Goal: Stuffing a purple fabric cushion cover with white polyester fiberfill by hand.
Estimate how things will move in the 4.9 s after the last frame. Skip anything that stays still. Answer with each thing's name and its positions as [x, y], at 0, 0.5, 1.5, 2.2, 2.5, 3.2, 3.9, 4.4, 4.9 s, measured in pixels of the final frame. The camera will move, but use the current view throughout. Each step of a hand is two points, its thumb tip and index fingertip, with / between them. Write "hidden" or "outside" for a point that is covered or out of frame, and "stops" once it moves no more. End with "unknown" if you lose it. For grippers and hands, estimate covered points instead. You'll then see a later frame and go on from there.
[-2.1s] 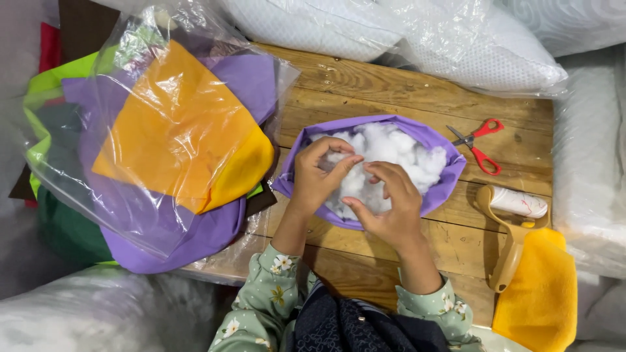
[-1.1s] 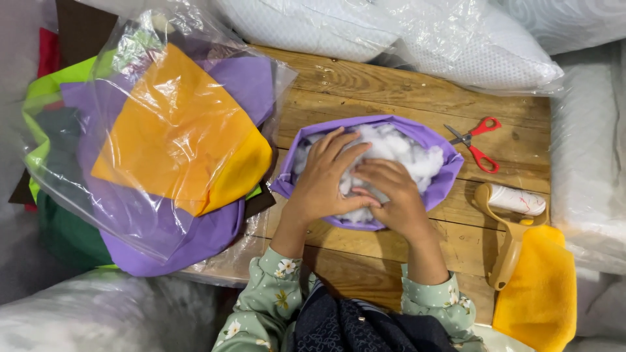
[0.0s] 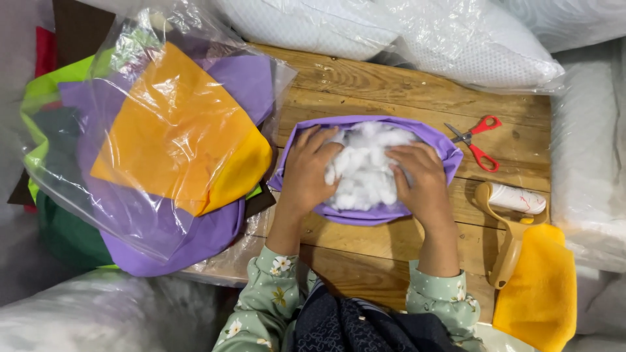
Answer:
purple fabric cushion cover: [366, 170] [368, 170] [389, 158] [373, 169] [372, 172] [368, 168] [366, 195] [370, 196] [381, 179]
left hand: [335, 175]/[341, 150] [300, 143]/[294, 130] [294, 146]/[284, 151] [279, 139]/[279, 145] [269, 148]/[271, 141] [262, 150]/[260, 153] [291, 147]/[293, 141] [283, 146]/[278, 137] [281, 157]/[296, 144]
right hand: [392, 166]/[385, 155] [485, 148]/[483, 143] [504, 152]/[502, 157] [510, 148]/[479, 154] [455, 160]/[445, 156] [481, 158]/[476, 153] [437, 161]/[438, 158] [472, 165]/[476, 166] [485, 166]/[490, 178]

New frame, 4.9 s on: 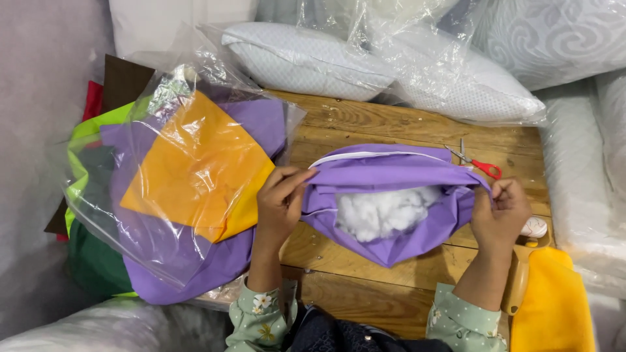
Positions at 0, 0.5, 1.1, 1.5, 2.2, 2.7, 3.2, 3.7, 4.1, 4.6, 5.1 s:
purple fabric cushion cover: [389, 201] [388, 209] [377, 200] [382, 202] [379, 207] [384, 211] [379, 201] [377, 214] stops
handful of white fiberfill: hidden hidden hidden hidden hidden hidden hidden hidden hidden outside [87, 255]
left hand: [299, 182]/[313, 170] [305, 216]/[304, 217] [272, 174]/[285, 166] [282, 192]/[289, 183] [294, 230]/[298, 162] [354, 234]/[373, 214] [344, 210]/[350, 180] [291, 280]/[284, 266] outside outside outside
right hand: [485, 190]/[491, 200] [477, 211]/[480, 210] [470, 205]/[477, 200] [481, 192]/[490, 186] [416, 245]/[413, 167] [376, 219]/[372, 200] [395, 211]/[383, 187] [327, 280]/[323, 271] outside outside [131, 341]/[110, 329]

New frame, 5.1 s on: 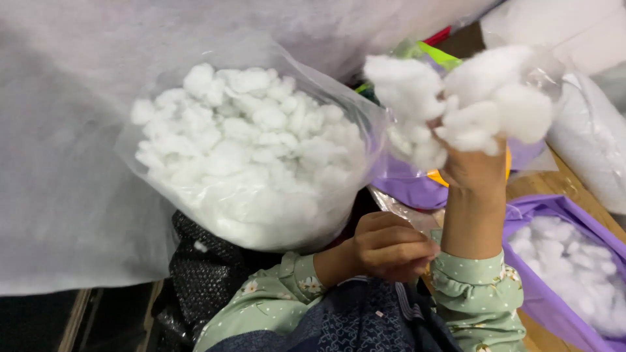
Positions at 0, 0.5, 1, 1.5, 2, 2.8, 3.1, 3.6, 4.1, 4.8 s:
purple fabric cushion cover: [567, 269] [567, 269] [567, 269] [567, 269] [567, 269] [567, 269] [567, 269] [567, 269] [593, 279] outside
handful of white fiberfill: [460, 103] [592, 253] outside outside outside outside [594, 224] [591, 210] [600, 233] [619, 244]
left hand: [427, 265]/[437, 250] outside outside [625, 226]/outside outside [625, 244]/outside [587, 211]/[616, 201] [577, 202]/[610, 197] [598, 224]/[625, 224] [625, 245]/outside
right hand: [394, 164]/[397, 147] [560, 255]/[575, 252] outside outside outside outside outside [618, 307]/outside [618, 286]/outside outside

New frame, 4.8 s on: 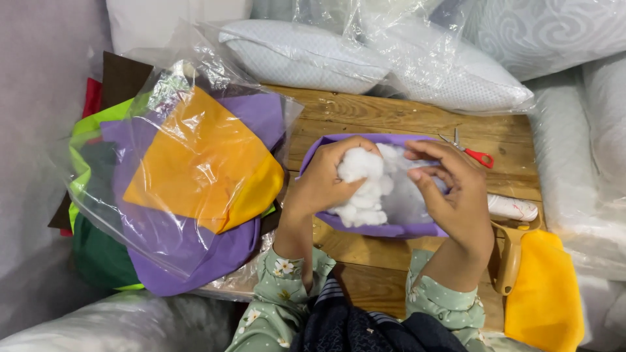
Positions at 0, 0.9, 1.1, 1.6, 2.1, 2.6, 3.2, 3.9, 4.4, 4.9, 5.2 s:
handful of white fiberfill: [362, 182] [325, 158] [343, 162] [360, 157] [324, 138] [397, 183] [361, 167] [376, 154] [391, 180] [362, 167] [369, 168]
left hand: [366, 177]/[377, 152] [327, 146]/[319, 124] [353, 152]/[341, 131] [367, 152]/[356, 134] [328, 141]/[323, 123] [401, 187]/[403, 162] [327, 179]/[349, 153] [375, 167]/[375, 141] [357, 186]/[388, 172] [344, 180]/[352, 164] [354, 188]/[358, 150]
right hand: [410, 170]/[410, 146] [412, 177]/[400, 162] [378, 176]/[368, 167] [379, 219]/[391, 160] [473, 189]/[458, 169] [423, 176]/[410, 175] [465, 172]/[458, 164] [441, 171]/[441, 148] [421, 172]/[419, 170] [459, 169]/[481, 162] [406, 189]/[411, 172]

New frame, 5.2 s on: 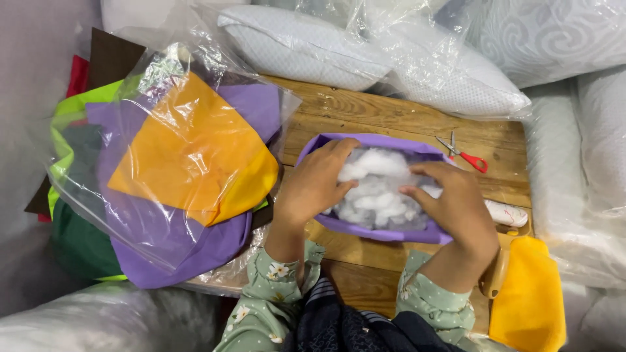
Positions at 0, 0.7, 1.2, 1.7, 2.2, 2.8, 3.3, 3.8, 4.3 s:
handful of white fiberfill: [370, 164] [327, 156] [354, 159] [328, 146] [370, 160] [315, 138] [383, 179] [371, 170] [363, 173]
left hand: [353, 183]/[360, 145] [311, 172]/[332, 139] [352, 168]/[368, 141] [348, 152]/[337, 134] [383, 170]/[383, 145] [338, 139]/[324, 116] [375, 188]/[373, 161] [342, 172]/[352, 166] [355, 183]/[366, 157]
right hand: [406, 188]/[412, 171] [447, 165]/[459, 161] [441, 177]/[445, 166] [433, 164]/[435, 165] [401, 185]/[423, 143] [400, 172]/[398, 148] [398, 177]/[397, 159] [446, 179]/[435, 183] [412, 182]/[438, 152]

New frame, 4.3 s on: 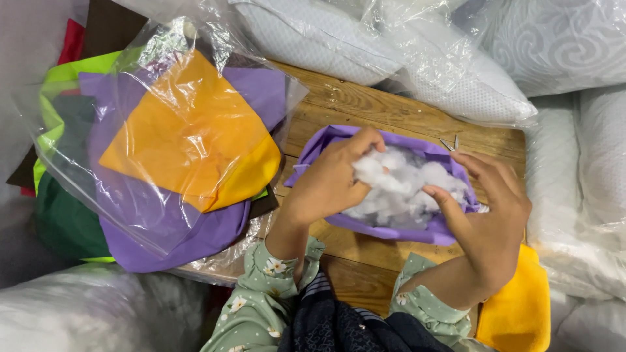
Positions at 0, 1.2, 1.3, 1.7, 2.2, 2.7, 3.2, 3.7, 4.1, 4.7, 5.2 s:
purple fabric cushion cover: [383, 185] [383, 185] [383, 185] [383, 185] [383, 185] [383, 185] [383, 185] [383, 185] [383, 185] [391, 186] [399, 183]
handful of white fiberfill: [376, 171] [417, 182] [427, 196] [421, 184] [398, 160] [436, 196] [420, 179] [424, 193] hidden hidden hidden
left hand: [364, 180]/[378, 154] [418, 219]/[426, 169] [421, 208]/[416, 193] [379, 179]/[396, 173] [400, 159]/[400, 144] [412, 160]/[418, 161] [342, 131]/[347, 127] [412, 186]/[414, 165] [382, 161]/[391, 140] [316, 150]/[310, 135] [326, 128]/[299, 108]
right hand: [423, 183]/[453, 155] [431, 189]/[437, 188] [429, 197]/[428, 197] [460, 192]/[464, 195] [436, 186]/[448, 176] [417, 186]/[424, 183] [463, 205]/[458, 200] [438, 199]/[433, 182] [435, 183]/[433, 172] [462, 201]/[470, 187] [511, 189]/[510, 184]

